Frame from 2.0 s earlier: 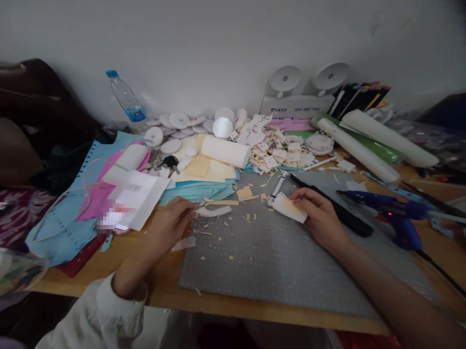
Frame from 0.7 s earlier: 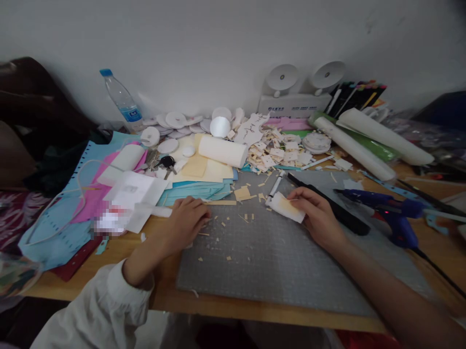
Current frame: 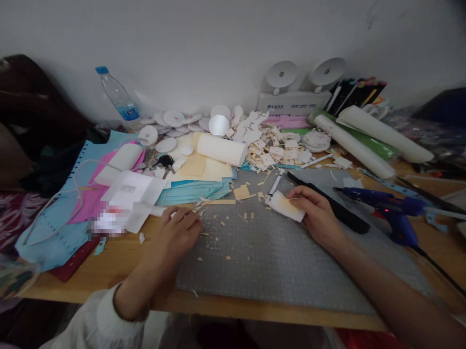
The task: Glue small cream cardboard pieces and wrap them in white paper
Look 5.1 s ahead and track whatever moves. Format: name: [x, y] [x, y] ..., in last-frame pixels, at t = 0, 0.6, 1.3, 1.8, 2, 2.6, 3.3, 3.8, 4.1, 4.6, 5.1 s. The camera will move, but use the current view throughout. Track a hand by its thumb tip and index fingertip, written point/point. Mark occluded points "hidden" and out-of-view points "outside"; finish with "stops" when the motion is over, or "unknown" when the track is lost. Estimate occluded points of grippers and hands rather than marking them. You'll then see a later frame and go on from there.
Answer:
white paper with cream cardboard piece: [287, 207] [287, 207] [286, 206] [287, 206] [287, 206] [284, 208] [278, 240] [290, 235] [283, 239] [281, 234] [279, 233]
blue hot glue gun: [389, 207] [389, 207] [389, 207] [389, 207] [389, 207] [389, 207] [389, 207] [389, 207] [389, 207] [389, 207] outside
left hand: [198, 227]/[203, 229] [201, 228]/[204, 227] [203, 226]/[200, 229] [201, 226]/[202, 228] [200, 224]/[200, 227] [177, 209]/[176, 214] [187, 253]/[186, 268] [266, 310]/[274, 271] [235, 271]/[244, 246] [286, 263]/[292, 256] [276, 255]/[275, 252]
right hand: [290, 200]/[289, 199] [290, 201]/[290, 200] [289, 200]/[289, 199] [291, 201]/[290, 198] [290, 200]/[290, 199] [288, 202]/[289, 201] [286, 245]/[287, 233] [296, 240]/[303, 233] [357, 245]/[354, 243] [385, 215]/[393, 212] [407, 185]/[433, 198]

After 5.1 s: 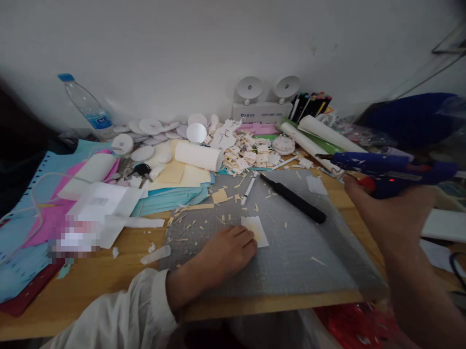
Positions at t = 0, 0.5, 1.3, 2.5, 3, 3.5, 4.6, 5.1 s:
white paper with cream cardboard piece: [253, 232] [242, 226] stops
blue hot glue gun: [390, 172] [320, 177] [284, 212] [279, 210] [278, 207] [278, 208] [280, 221] [280, 219]
left hand: [251, 253]/[251, 250] [234, 240]/[235, 239] [241, 253]/[250, 238] [242, 255]/[250, 238] [242, 256]/[250, 239] [242, 255]/[250, 238] stops
right hand: [345, 181]/[362, 190] [302, 184]/[311, 192] [284, 214]/[281, 208] [284, 210]/[281, 203] [282, 209]/[280, 199] [282, 209]/[279, 198] [286, 219]/[284, 222] [288, 217]/[283, 216]

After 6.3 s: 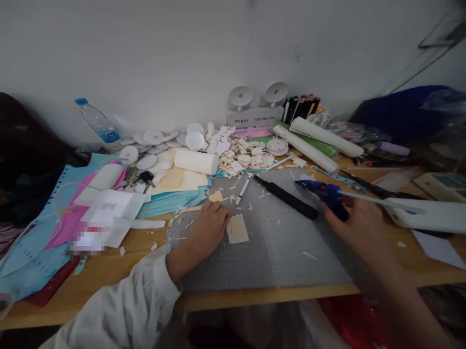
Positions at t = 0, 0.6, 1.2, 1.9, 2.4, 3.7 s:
white paper with cream cardboard piece: [237, 229] [234, 219] [213, 211] [212, 223] [212, 224] [211, 234]
blue hot glue gun: [304, 193] [323, 194] stops
left hand: [227, 216]/[230, 222] [219, 210]/[218, 215] [199, 213]/[201, 209] [208, 227]/[208, 217] [208, 226]/[208, 217] [210, 226]/[210, 230]

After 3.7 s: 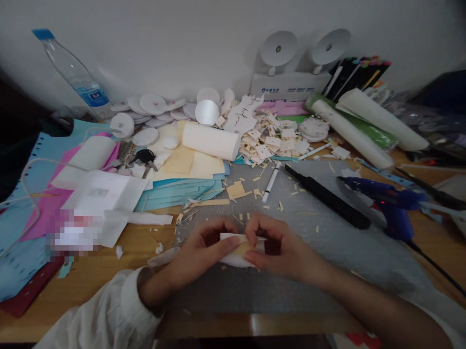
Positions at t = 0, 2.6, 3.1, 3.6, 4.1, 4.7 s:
white paper with cream cardboard piece: [242, 249] [96, 223] [160, 235] [256, 231] [259, 232] [256, 225]
blue hot glue gun: [387, 201] [387, 201] [387, 201] [387, 201] [457, 194] [340, 188]
left hand: [241, 237]/[239, 241] [81, 201]/[87, 203] [161, 220]/[158, 217] [255, 223]/[259, 222] [256, 235]/[263, 231] [252, 231]/[256, 228]
right hand: [245, 258]/[257, 247] [266, 239]/[289, 215] [287, 263]/[279, 255] [398, 225]/[415, 213] [425, 216]/[433, 211] [325, 196]/[336, 195]

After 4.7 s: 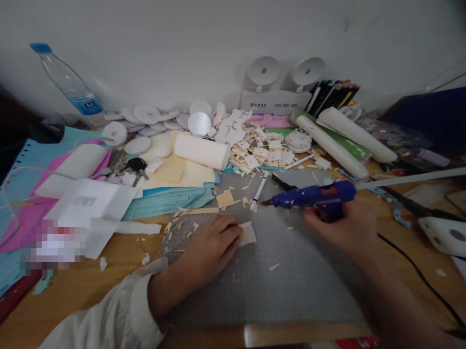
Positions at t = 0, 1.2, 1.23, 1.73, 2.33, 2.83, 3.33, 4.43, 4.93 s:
white paper with cream cardboard piece: [244, 234] [245, 234] [245, 234] [245, 234] [245, 234] [241, 236] [238, 247] [232, 248] [232, 245]
blue hot glue gun: [319, 198] [290, 216] [290, 216] [291, 218] [293, 225] [366, 198] [379, 213] [375, 215] [375, 215]
left hand: [239, 239]/[243, 236] [242, 238]/[246, 235] [242, 238]/[246, 235] [242, 236]/[246, 235] [242, 238]/[245, 234] [234, 237]/[245, 229] [241, 246]/[237, 233] [234, 241]/[238, 228] [236, 238]/[235, 243]
right hand: [307, 205]/[317, 204] [290, 218]/[294, 206] [290, 218]/[294, 206] [293, 222]/[295, 214] [298, 225]/[296, 221] [346, 205]/[359, 199] [382, 241]/[396, 244] [244, 235]/[251, 237] [243, 239]/[245, 243]

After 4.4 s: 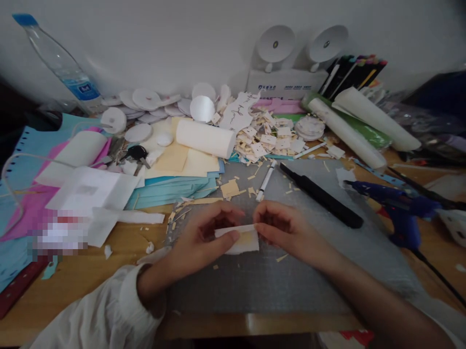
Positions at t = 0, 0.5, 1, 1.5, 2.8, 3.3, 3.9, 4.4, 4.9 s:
white paper with cream cardboard piece: [238, 239] [237, 237] [238, 236] [238, 239] [237, 240] [249, 238] [247, 247] [203, 188] [205, 184]
left hand: [240, 232]/[244, 219] [241, 229]/[240, 234] [239, 229]/[243, 231] [243, 228]/[248, 229] [240, 221]/[239, 228] [239, 225]/[238, 229] [243, 230]/[240, 242] [192, 181]/[192, 186] [191, 184]/[192, 185]
right hand: [251, 226]/[258, 228] [249, 231]/[251, 235] [248, 230]/[250, 232] [249, 227]/[248, 229] [249, 230]/[258, 243] [255, 220]/[256, 229] [252, 228]/[250, 237] [259, 263]/[251, 242] [219, 273]/[229, 228]

